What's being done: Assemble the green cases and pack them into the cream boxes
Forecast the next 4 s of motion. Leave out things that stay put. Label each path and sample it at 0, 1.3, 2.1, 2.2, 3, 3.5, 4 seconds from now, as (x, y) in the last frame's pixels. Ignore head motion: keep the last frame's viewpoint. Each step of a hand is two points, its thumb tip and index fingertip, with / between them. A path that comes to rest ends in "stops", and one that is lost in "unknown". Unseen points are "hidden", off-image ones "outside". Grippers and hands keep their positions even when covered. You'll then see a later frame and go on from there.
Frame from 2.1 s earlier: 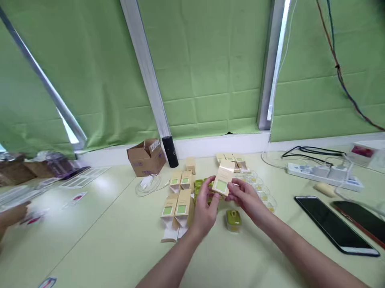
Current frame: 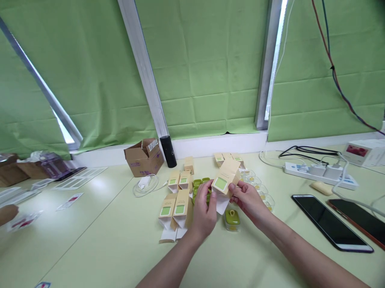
cream box with green label: (226, 178) (226, 186) (226, 188) (226, 188) (213, 182) (210, 167) (204, 161)
left hand: (215, 191)/(216, 182) (208, 185)/(212, 184) (219, 190)/(219, 194) (219, 190)/(219, 191) (205, 189)/(213, 194) (201, 180)/(199, 183) (200, 157)/(199, 163)
right hand: (229, 184)/(224, 185) (230, 182)/(226, 182) (229, 183)/(226, 183) (228, 183)/(225, 183) (232, 191)/(234, 193) (235, 191)/(232, 189) (232, 193)/(228, 193)

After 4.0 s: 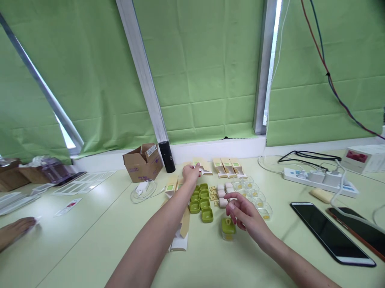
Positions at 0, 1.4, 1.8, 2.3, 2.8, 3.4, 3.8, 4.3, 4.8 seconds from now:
cream box with green label: (202, 167) (210, 169) stops
green case shell: (228, 226) (228, 226) (227, 220) (212, 193) (219, 193) (217, 195) (217, 198) stops
clear case cover: (228, 236) (228, 236) (228, 231) (217, 195) (224, 198) (224, 197) (223, 200) stops
small yellow loop: (229, 222) (229, 222) (227, 215) hidden hidden (211, 193) stops
left hand: (199, 163)/(197, 168) (218, 206)/(221, 193) (232, 230)/(232, 217) (215, 192)/(218, 192) (206, 190)/(213, 186) (209, 193)/(213, 188) (222, 206)/(218, 189) (213, 206)/(222, 197) (215, 198)/(219, 193)
right hand: (228, 202)/(225, 201) (242, 189)/(237, 191) (241, 187)/(237, 189) (223, 194)/(220, 192) (231, 195)/(221, 198) (231, 195)/(226, 196) (226, 205)/(225, 190) (222, 213)/(224, 191) (219, 206)/(221, 194)

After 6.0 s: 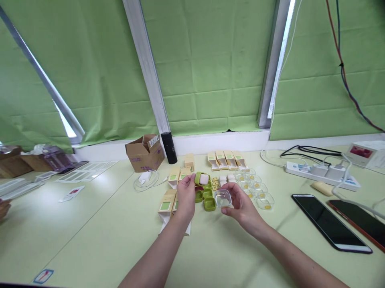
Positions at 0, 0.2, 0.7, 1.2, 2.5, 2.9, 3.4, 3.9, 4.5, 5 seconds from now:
green case shell: (199, 178) (198, 178) (197, 177) (198, 177) (209, 185) (218, 188) (223, 189) (223, 186) (214, 177) (222, 185)
clear case cover: (223, 198) (224, 197) (257, 194) (255, 202) (253, 206) stops
white rounded insert: (205, 179) (200, 177) (199, 175) (199, 176) (210, 185) (220, 187) (223, 188) (217, 188) stops
left hand: (198, 173)/(198, 177) (199, 175)/(197, 177) (197, 176)/(196, 175) (198, 177)/(195, 176) (213, 182)/(212, 181) (217, 185)/(213, 180) (212, 195)/(227, 181) (216, 193)/(221, 184) (214, 182)/(210, 175) (218, 191)/(219, 180)
right hand: (221, 209)/(224, 192) (224, 208)/(225, 190) (253, 199)/(253, 187) (260, 208)/(254, 194) (213, 193)/(213, 179) (216, 195)/(217, 183) (218, 194)/(220, 184) (217, 192)/(222, 181) (230, 182)/(227, 175) (224, 183)/(221, 177)

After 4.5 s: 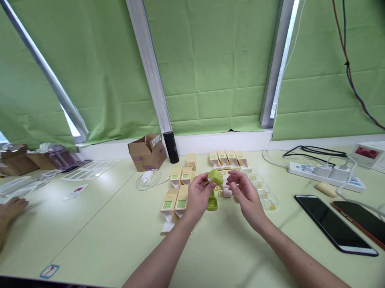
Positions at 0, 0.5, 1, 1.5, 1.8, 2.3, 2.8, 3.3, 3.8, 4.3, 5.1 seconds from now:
green case shell: (216, 177) (224, 184) (224, 186) (225, 187) (225, 186) (224, 185) (226, 187) (239, 180) (244, 177) stops
white rounded insert: (219, 186) (219, 185) (222, 188) (223, 190) (225, 191) (220, 187) (220, 185) (199, 172) (217, 182) hidden hidden
left hand: (217, 181)/(212, 175) (220, 190)/(221, 179) (220, 192)/(224, 182) (224, 193)/(228, 182) (221, 192)/(229, 183) (219, 190)/(223, 180) (219, 188)/(221, 182) (196, 172)/(197, 170) (218, 183)/(210, 175) (231, 202)/(232, 203) (230, 197)/(233, 200)
right hand: (232, 181)/(229, 175) (227, 183)/(223, 176) (225, 187)/(221, 180) (226, 189)/(220, 181) (227, 191)/(218, 180) (226, 191)/(220, 178) (228, 191)/(224, 181) (242, 183)/(242, 176) (246, 180)/(246, 174) stops

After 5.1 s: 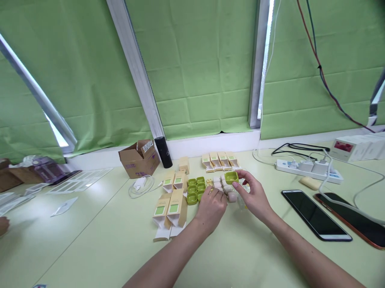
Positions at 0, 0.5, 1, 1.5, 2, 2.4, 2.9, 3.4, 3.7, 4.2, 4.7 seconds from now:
green case shell: (232, 177) (232, 177) (232, 176) (228, 180) (218, 193) (215, 192) (218, 193) (222, 194) (221, 194) stops
small yellow loop: hidden hidden hidden hidden (218, 193) (222, 198) (212, 199) (213, 194) (213, 196) (211, 198) (211, 199)
left hand: (222, 199)/(225, 201) (229, 204)/(228, 196) (229, 201)/(230, 194) (227, 200)/(224, 188) (213, 200)/(214, 191) (214, 198)/(210, 193) (213, 196)/(217, 208) (215, 198)/(215, 190) (213, 197)/(214, 195) (210, 198)/(213, 200) (211, 199)/(212, 202)
right hand: (234, 181)/(234, 175) (235, 180)/(235, 174) (235, 180)/(235, 174) (230, 186)/(231, 174) (221, 200)/(222, 185) (217, 206)/(220, 187) (218, 201)/(221, 189) (219, 200)/(219, 188) (220, 201)/(219, 188) (219, 203)/(217, 189) (218, 203)/(216, 190)

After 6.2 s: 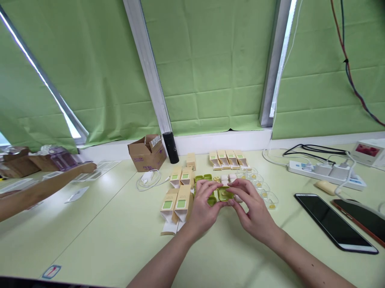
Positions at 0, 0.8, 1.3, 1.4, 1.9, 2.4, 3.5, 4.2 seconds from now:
green case shell: (226, 194) (228, 200) (227, 198) (227, 198) (227, 196) (220, 190) (204, 179) (201, 176)
small yellow loop: (224, 193) hidden hidden hidden hidden (227, 200) (216, 189) (217, 193)
left hand: (226, 201)/(225, 186) (228, 203)/(229, 191) (228, 202)/(227, 189) (228, 202)/(227, 189) (228, 201)/(226, 188) (220, 195)/(218, 183) (206, 185)/(200, 173) (203, 182)/(197, 173)
right hand: (232, 200)/(225, 191) (235, 197)/(232, 202) (236, 197)/(233, 204) (236, 198)/(233, 204) (236, 198)/(233, 205) (236, 199)/(233, 205) (219, 190)/(218, 194) (227, 188)/(226, 192)

